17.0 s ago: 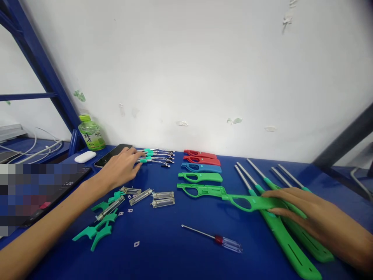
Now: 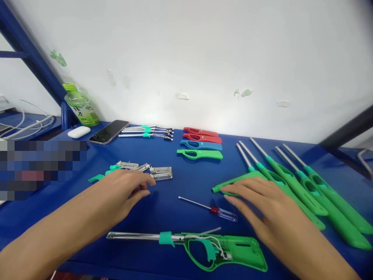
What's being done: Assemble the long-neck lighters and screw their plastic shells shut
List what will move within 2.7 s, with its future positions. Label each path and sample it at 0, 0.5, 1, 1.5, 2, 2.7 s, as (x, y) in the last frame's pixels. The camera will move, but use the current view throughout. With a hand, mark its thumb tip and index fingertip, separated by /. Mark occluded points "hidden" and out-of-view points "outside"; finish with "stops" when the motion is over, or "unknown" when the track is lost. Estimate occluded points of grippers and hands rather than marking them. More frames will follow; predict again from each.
clear lighter gas tank: (163, 177) (160, 177) (161, 171) (198, 175) (200, 183) (199, 193)
small metal clip: hidden hidden hidden (176, 169) (186, 179) (192, 192)
left hand: (147, 189)/(152, 189) (137, 169)/(145, 173) (139, 161)/(144, 161) (174, 165)/(179, 169) (186, 173)/(182, 182) (199, 189)/(171, 202)
right hand: (231, 199)/(221, 192) (165, 187)/(163, 174) (166, 178)/(166, 171) (197, 180)/(195, 179) (198, 186)/(195, 182) (215, 190)/(194, 187)

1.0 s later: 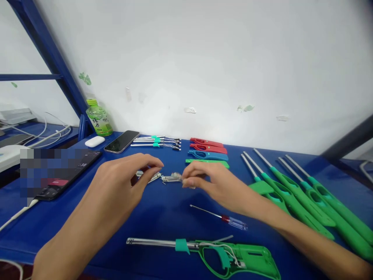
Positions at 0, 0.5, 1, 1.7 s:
clear lighter gas tank: (174, 179) (210, 183) (211, 191) (211, 201)
small metal clip: hidden (195, 176) (204, 185) (209, 198)
left hand: (161, 169)/(163, 169) (192, 173)/(195, 177) (202, 181)/(199, 189) (215, 195)/(191, 207)
right hand: (182, 185)/(180, 179) (212, 188)/(209, 186) (212, 193)/(209, 189) (227, 197)/(209, 193)

